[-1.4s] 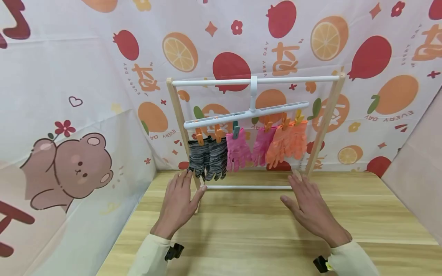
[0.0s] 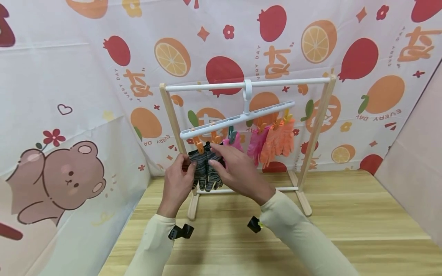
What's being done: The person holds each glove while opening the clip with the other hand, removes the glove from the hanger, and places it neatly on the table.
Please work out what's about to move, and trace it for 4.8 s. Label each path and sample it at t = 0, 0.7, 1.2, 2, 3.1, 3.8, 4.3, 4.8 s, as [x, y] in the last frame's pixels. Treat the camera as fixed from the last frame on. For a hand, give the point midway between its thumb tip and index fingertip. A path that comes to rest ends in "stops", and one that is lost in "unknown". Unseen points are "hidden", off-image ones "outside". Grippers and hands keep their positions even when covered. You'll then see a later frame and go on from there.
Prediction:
gray striped glove: [198, 169] [201, 177] [202, 176] [202, 179] [191, 196] [173, 216] [168, 224] [169, 228]
left hand: [182, 162] [183, 166] [184, 168] [185, 165] [170, 183] [156, 202] [152, 208] [151, 211]
right hand: [198, 155] [189, 144] stops

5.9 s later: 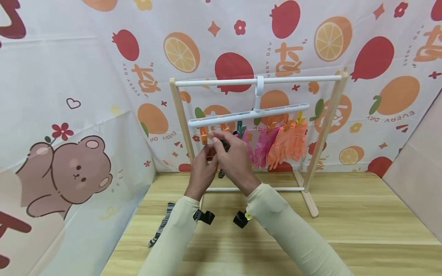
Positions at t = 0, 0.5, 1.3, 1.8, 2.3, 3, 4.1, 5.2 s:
gray striped glove: [222, 170] [222, 162] [221, 166] [222, 166] [221, 168] [208, 176] [159, 200] [153, 217]
left hand: [209, 149] [206, 147] [204, 150] [205, 151] [205, 153] [190, 162] [143, 182] [135, 202]
right hand: [201, 135] [216, 131] [208, 130] stops

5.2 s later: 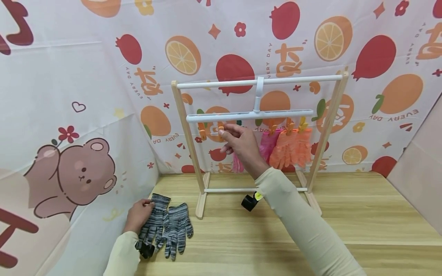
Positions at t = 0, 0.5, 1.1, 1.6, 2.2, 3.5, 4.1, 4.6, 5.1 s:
pink glove: [238, 162] [238, 162] [238, 162] [240, 155] [243, 157] [236, 175] [235, 190] [230, 202] [227, 215]
left hand: [139, 203] [139, 203] [205, 157] [221, 140] [222, 142] [216, 163] [215, 179] [209, 189] [206, 197]
right hand: [209, 129] [211, 128] [222, 128] [231, 123] [226, 124] stops

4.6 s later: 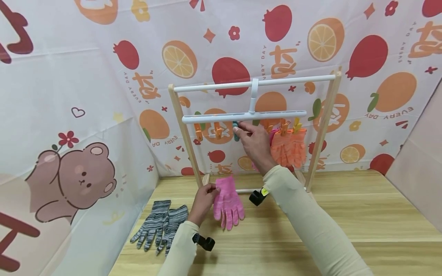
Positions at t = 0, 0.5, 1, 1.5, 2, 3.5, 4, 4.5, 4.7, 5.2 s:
pink glove: [228, 202] [225, 215] [225, 217] [231, 221] stops
pink glove: [272, 136] [272, 136] [272, 136] [272, 136] [260, 154] [262, 160] [259, 169] [262, 188] [261, 194] [253, 208]
left hand: [208, 190] [205, 199] [204, 200] [222, 173] [246, 138] [248, 143] [245, 153] [244, 170] [243, 176] [234, 190]
right hand: [224, 126] [223, 126] [222, 126] [223, 126] [251, 121] [255, 123] stops

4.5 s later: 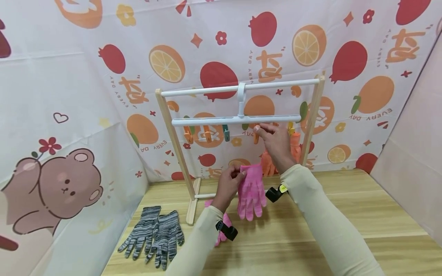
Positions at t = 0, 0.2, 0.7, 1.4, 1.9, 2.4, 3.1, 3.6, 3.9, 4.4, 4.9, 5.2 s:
pink glove: [251, 190] [250, 196] [245, 211] [249, 220] [260, 228] stops
orange glove: [269, 163] [269, 163] [269, 163] [269, 163] [269, 163] [269, 163] [280, 168] [275, 169] [277, 170] [275, 177] [284, 202] [285, 211]
left hand: [234, 173] [233, 179] [225, 193] [227, 201] [224, 192] [246, 153] [254, 146] [253, 149] [254, 150] [253, 160] [262, 182] [261, 192]
right hand: [244, 126] [244, 126] [244, 127] [244, 126] [242, 129] [263, 125] [262, 129] [257, 130] [259, 129] stops

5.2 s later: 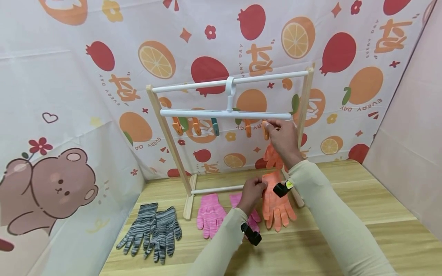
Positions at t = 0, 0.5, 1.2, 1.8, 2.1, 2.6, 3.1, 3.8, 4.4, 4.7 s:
orange glove: [276, 202] [275, 211] stops
orange glove: [274, 157] [274, 157] [278, 154] [285, 157] [288, 157] [287, 159] [288, 168] [297, 187] [293, 195] [294, 196]
left hand: [255, 186] [250, 193] [259, 141] [267, 144] [268, 145] [269, 148] [268, 156] [277, 172] [275, 180] [275, 181]
right hand: [252, 123] [253, 122] [273, 120] [272, 125] [270, 125] [271, 123] [273, 123] [273, 123] [273, 123] [276, 126]

